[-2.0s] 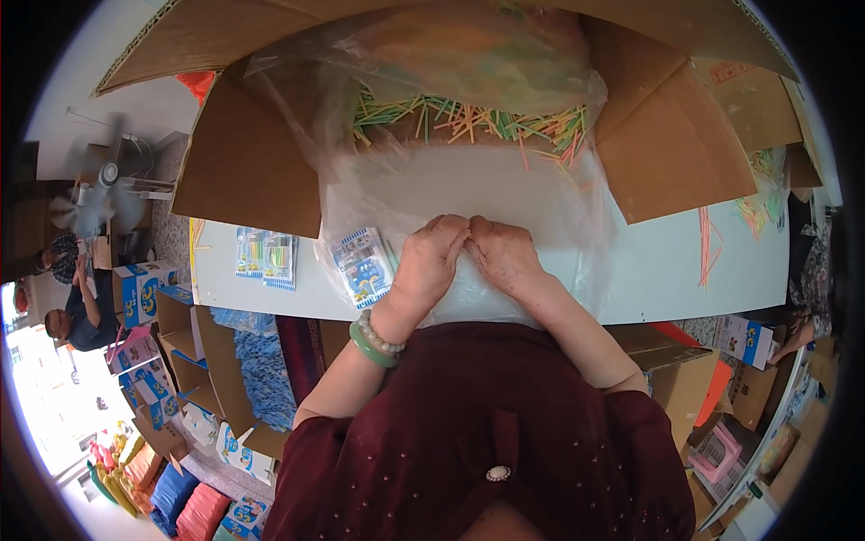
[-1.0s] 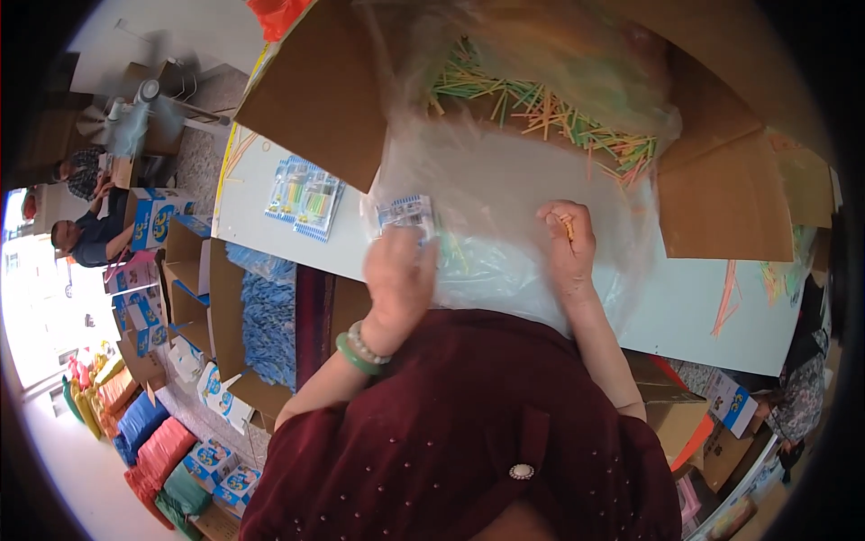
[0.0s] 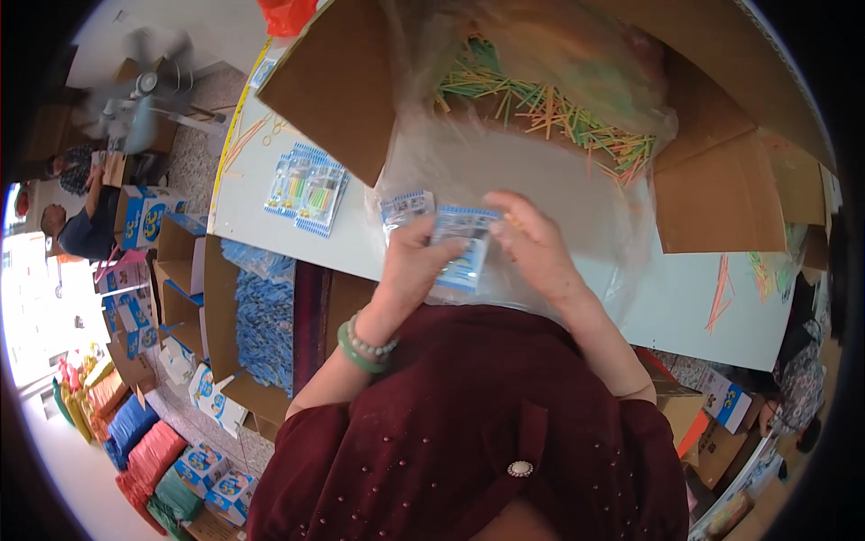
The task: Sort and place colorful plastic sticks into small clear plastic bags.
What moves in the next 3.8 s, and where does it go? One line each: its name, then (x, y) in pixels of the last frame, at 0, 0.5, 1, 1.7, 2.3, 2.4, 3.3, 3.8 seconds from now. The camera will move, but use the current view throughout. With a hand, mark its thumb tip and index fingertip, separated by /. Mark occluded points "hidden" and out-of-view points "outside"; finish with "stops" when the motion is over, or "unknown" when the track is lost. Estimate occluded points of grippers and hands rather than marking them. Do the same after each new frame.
small blue-and-clear plastic bag: (461, 248) (491, 240) (499, 243) (513, 253) (494, 229) (489, 231) (449, 243) (314, 185)
bunch of orange plastic sticks: (511, 218) (530, 220) (552, 222) (550, 227) (524, 224) (517, 225) hidden hidden
left hand: (450, 236)/(454, 223) (490, 235)/(482, 236) (489, 240)/(483, 238) (511, 248)/(509, 245) (485, 221)/(498, 215) (482, 223)/(495, 215) (440, 239)/(446, 235) (332, 196)/(325, 183)
right hand: (502, 220)/(497, 204) (510, 229)/(514, 229) (565, 178)/(553, 180) (574, 196)/(565, 204) (532, 228)/(525, 209) (523, 236)/(518, 222) (468, 243)/(464, 236) (543, 99)/(556, 81)

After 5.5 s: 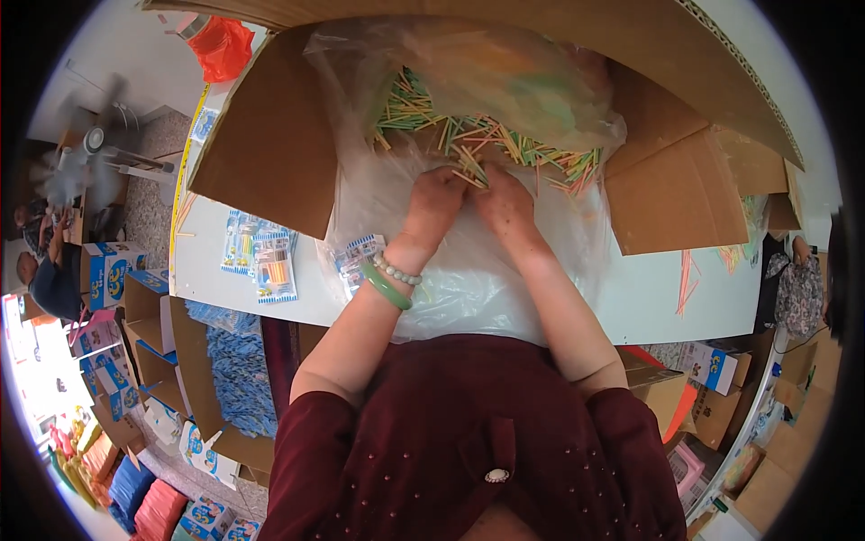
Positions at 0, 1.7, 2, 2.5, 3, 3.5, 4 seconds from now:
bunch of yellow-orange plastic sticks: (470, 170) (483, 224) (492, 226) (484, 219) (497, 233) (483, 252) hidden
left hand: (462, 180)/(466, 182) (466, 203)/(470, 187) (445, 198)/(447, 200) (470, 231)/(472, 226) (467, 222)/(461, 205) (371, 277)/(352, 275) (347, 272)/(331, 272)
right hand: (472, 184)/(485, 166) (469, 225)/(476, 213) (480, 220)/(483, 211) (476, 220)/(476, 205) (480, 232)/(480, 224) (465, 246)/(466, 235) (464, 245)/(462, 236)

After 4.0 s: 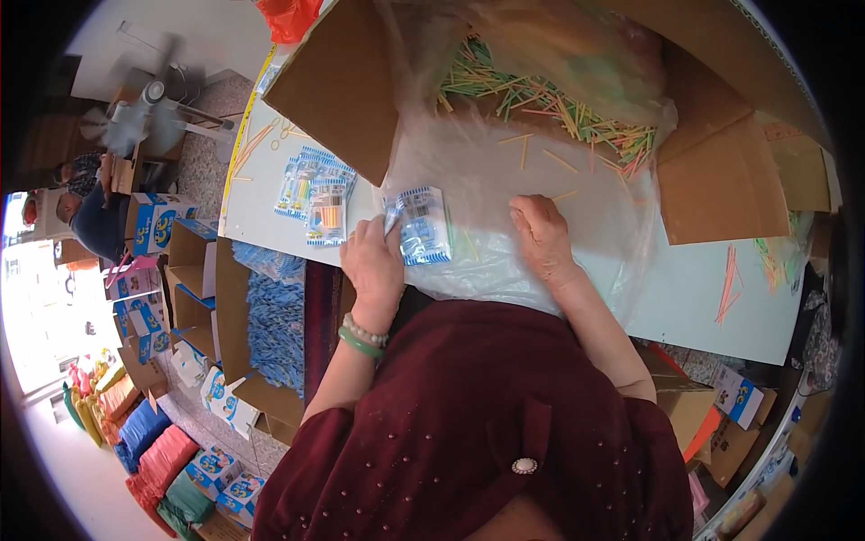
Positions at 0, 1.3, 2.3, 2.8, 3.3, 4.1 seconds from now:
small blue-and-clear plastic bag: (419, 226) (509, 228) (522, 241) (523, 211) (517, 216) (474, 234)
bunch of yellow-orange plastic sticks: hidden (585, 203) (557, 217) (538, 211) (519, 204) hidden
left hand: (398, 226)/(383, 225) (504, 230)/(486, 230) (519, 244)/(507, 245) (515, 217)/(520, 211) (503, 208)/(514, 201) (482, 233)/(484, 234)
right hand: (516, 213)/(514, 204) (583, 181)/(577, 184) (561, 187)/(558, 200) (523, 221)/(528, 200) (531, 229)/(531, 211) (482, 242)/(481, 233)

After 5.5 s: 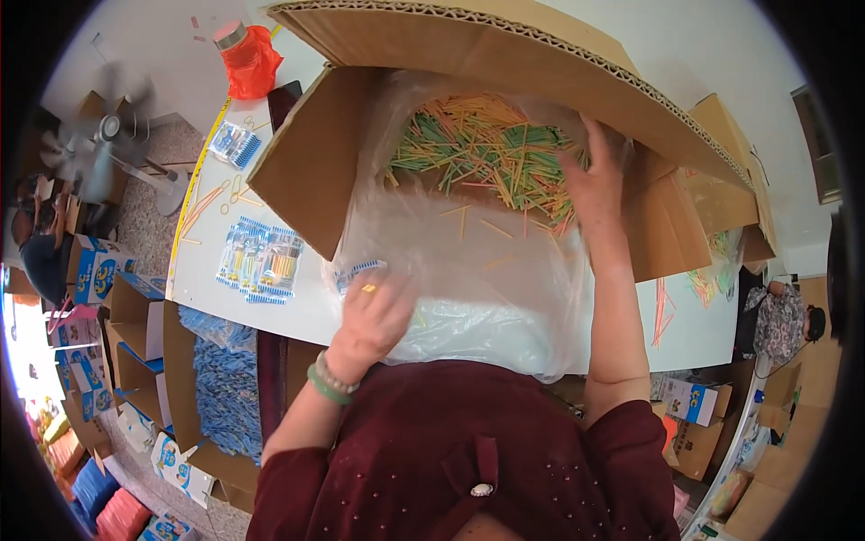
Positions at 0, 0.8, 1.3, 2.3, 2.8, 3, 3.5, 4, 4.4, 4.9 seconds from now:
left hand: (402, 295)/(414, 282) (465, 77)/(448, 60) (420, 66)/(416, 43) (423, 98)/(429, 73) (428, 132)/(430, 123) (427, 137)/(431, 129) (428, 127)/(430, 119) (433, 76)/(435, 62) (494, 121)/(500, 94) (439, 91)/(429, 63)
right hand: (568, 146)/(585, 111) (569, 95)/(583, 85) (577, 108)/(588, 91) (546, 151)/(550, 126) (545, 184)/(554, 154) (543, 189)/(553, 157) (543, 184)/(550, 156) (588, 111)/(584, 97) (566, 111)/(585, 94) (560, 110)/(564, 98)

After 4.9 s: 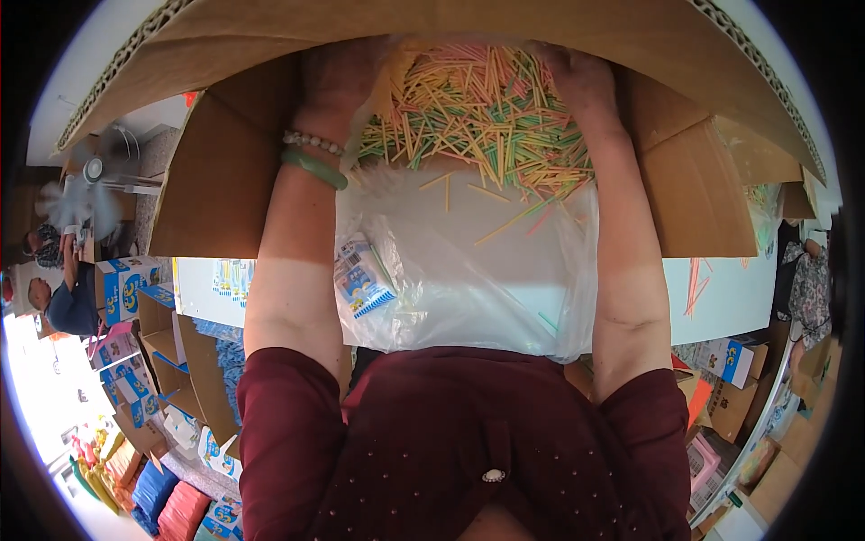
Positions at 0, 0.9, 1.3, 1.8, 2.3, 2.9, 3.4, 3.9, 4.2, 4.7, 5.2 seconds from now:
bunch of yellow and green plastic sticks: hidden hidden (512, 122) (510, 203) (479, 227) (503, 251) (505, 265) (513, 268) (518, 270) (525, 274) (526, 276)
left hand: (393, 47)/(374, 19) (465, 279)/(468, 276) (451, 274)/(457, 269) (483, 223)/(474, 189) (446, 224)/(449, 214) (471, 277)/(471, 247) (499, 296)/(500, 268) (464, 281)/(470, 247) (497, 286)/(499, 247) (437, 294)/(435, 287) (379, 254)/(375, 247)
right hand: (547, 42)/(551, 28) (488, 155)/(507, 141) (508, 142)/(520, 139) (500, 214)/(505, 193) (478, 241)/(481, 226) (483, 261)/(484, 259) (485, 271)/(489, 259) (460, 254)/(462, 239) (472, 259)/(476, 244) (516, 274)/(517, 267) (514, 272)/(517, 268)

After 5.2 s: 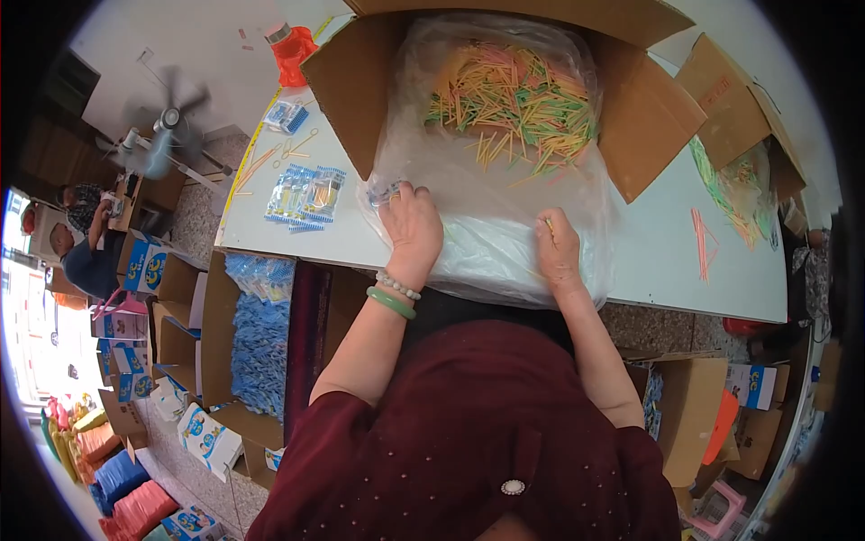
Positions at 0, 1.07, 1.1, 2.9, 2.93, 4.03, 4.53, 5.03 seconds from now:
small blue-and-clear plastic bag: (387, 197) (419, 207) (414, 207) (477, 225) (477, 227) (487, 206) (473, 215) (404, 219)
bunch of yellow and green plastic sticks: (550, 226) (554, 215) (545, 215) hidden hidden (508, 201) hidden hidden
left hand: (424, 206)/(421, 202) (422, 214)/(388, 208) (420, 214)/(386, 209) (478, 233)/(470, 235) (475, 234)/(467, 236) (481, 212)/(496, 204) (493, 221)/(496, 204) (399, 221)/(396, 223)
right hand: (540, 222)/(542, 219) (537, 207)/(533, 203) (537, 210)/(532, 206) (516, 225)/(517, 224) (518, 225)/(519, 223) (515, 206)/(509, 184) (502, 225)/(501, 220) (442, 232)/(440, 232)

